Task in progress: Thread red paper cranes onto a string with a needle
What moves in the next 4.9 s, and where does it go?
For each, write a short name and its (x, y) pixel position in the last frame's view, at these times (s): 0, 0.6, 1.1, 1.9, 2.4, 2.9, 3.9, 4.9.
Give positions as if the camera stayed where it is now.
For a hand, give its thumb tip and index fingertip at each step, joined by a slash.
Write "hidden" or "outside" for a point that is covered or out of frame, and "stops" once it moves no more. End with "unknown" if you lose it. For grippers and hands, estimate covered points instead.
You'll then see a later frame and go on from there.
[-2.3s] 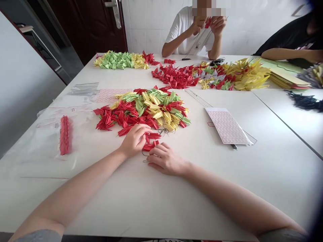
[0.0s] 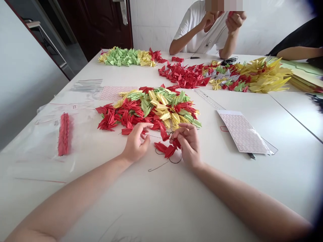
red paper crane: (127, 132) (143, 138) (148, 149) (147, 147) (156, 145) (161, 140) (156, 138) (149, 143)
left hand: (148, 135)/(153, 127) (153, 142)/(148, 139) (159, 142)/(158, 147) (159, 147)/(159, 136) (160, 145)/(159, 137) (161, 145)/(162, 139) (159, 140)/(154, 141) (161, 144)/(157, 147)
right hand: (177, 134)/(178, 128) (176, 138)/(174, 134) (162, 142)/(162, 143) (162, 143)/(163, 146) (178, 136)/(176, 141) (173, 132)/(174, 141) (170, 134)/(168, 142) (163, 142)/(163, 144)

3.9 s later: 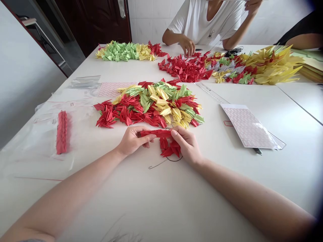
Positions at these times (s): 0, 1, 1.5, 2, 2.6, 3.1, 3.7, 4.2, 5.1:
black string with red paper cranes: (170, 148) (168, 149) (165, 148) (176, 154) (177, 164) (170, 158) (167, 167) stops
red paper crane: (155, 134) (148, 139) (138, 126) (142, 124) (140, 131) stops
red paper crane: hidden hidden hidden (178, 141) (164, 143) (160, 132) (159, 131) (157, 141) (159, 137)
left hand: (158, 136)/(154, 137) (161, 140)/(157, 144) (145, 123)/(144, 130) (144, 123)/(144, 122) (163, 145)/(164, 139) (158, 133)/(155, 135) (157, 134)/(156, 133) (153, 141)/(159, 139) (158, 140)/(162, 140)
right hand: (170, 130)/(169, 138) (163, 138)/(164, 140) (165, 135)/(167, 142) (183, 128)/(177, 125) (164, 129)/(158, 134) (162, 143)/(161, 133) (167, 136)/(167, 136) (162, 143)/(164, 142) (164, 137)/(164, 136)

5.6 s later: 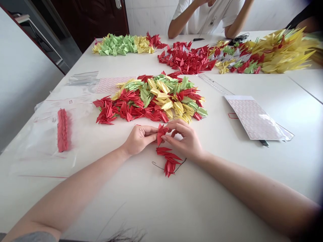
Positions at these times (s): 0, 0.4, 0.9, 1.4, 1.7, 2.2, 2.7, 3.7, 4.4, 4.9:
left hand: (165, 135)/(166, 136) (164, 136)/(163, 138) (168, 141)/(163, 142) (167, 143)/(162, 144) (164, 143)/(161, 145) (165, 143)/(162, 145) (166, 139)/(163, 141) (158, 139)/(166, 136) (161, 134)/(159, 141) (161, 135)/(156, 144)
right hand: (162, 136)/(163, 132) (162, 135)/(167, 137) (163, 134)/(164, 138) (161, 137)/(164, 138) (161, 138)/(165, 139) (161, 137)/(165, 138) (162, 136)/(163, 137) (166, 137)/(165, 140) stops

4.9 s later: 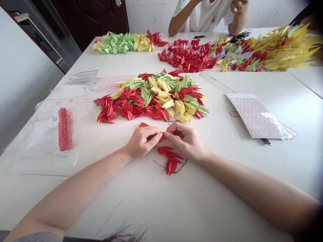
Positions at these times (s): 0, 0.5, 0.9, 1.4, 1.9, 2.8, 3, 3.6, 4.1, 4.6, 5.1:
black string with red paper cranes: (171, 159) (171, 159) (171, 159) (169, 155) (169, 153) (169, 150) (169, 152) (168, 153) (169, 153) (169, 155) (168, 156)
red paper crane: (163, 136) (158, 130) (157, 127) (159, 130) (165, 132) (163, 133) (163, 136) (163, 136) (163, 136) (161, 132) (162, 131)
left hand: (162, 133)/(157, 143) (158, 124)/(156, 134) (157, 122)/(157, 126) (160, 123)/(166, 126) (164, 131)/(163, 127) (163, 129)/(160, 133) (163, 134)/(160, 137) (163, 132)/(159, 136) (162, 133)/(160, 136) (161, 127)/(158, 132) (161, 131)/(159, 136)
right hand: (164, 132)/(168, 138) (172, 126)/(171, 134) (164, 138)/(156, 136) (170, 128)/(166, 129) (169, 127)/(168, 132) (166, 128)/(166, 133) (163, 132)/(166, 136) (163, 132)/(166, 135) (164, 134)/(165, 136) (161, 134)/(164, 137) (165, 130)/(165, 135)

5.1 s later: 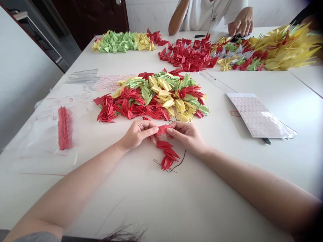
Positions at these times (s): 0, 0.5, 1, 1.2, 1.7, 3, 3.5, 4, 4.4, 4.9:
left hand: (162, 130)/(159, 135) (164, 136)/(161, 136) (164, 129)/(160, 136) (164, 129)/(161, 133) (163, 129)/(164, 139) (166, 138)/(164, 134) (166, 136)/(161, 139) (168, 138)/(162, 132) (167, 137)/(164, 132) (164, 136)/(164, 135)
right hand: (166, 129)/(166, 134) (162, 133)/(162, 134) (164, 135)/(163, 123) (164, 134)/(165, 130) (166, 134)/(168, 135) (162, 133)/(165, 137) (161, 135)/(165, 139) (167, 131)/(168, 134) (168, 134)/(165, 137) (167, 131)/(168, 137)

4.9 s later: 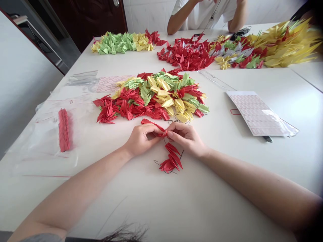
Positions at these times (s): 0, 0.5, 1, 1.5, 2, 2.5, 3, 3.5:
left hand: (163, 136)/(164, 136) (162, 134)/(156, 138) (163, 135)/(155, 138) (165, 141)/(169, 131) (160, 138)/(169, 137) (164, 135)/(163, 129) (156, 132)/(164, 130) (164, 134)/(161, 123)
right hand: (166, 131)/(167, 137) (163, 131)/(167, 135) (165, 128)/(168, 134) (165, 129)/(170, 134) (165, 129)/(169, 135) (166, 124)/(169, 131) (162, 131)/(165, 135) (167, 128)/(172, 133)

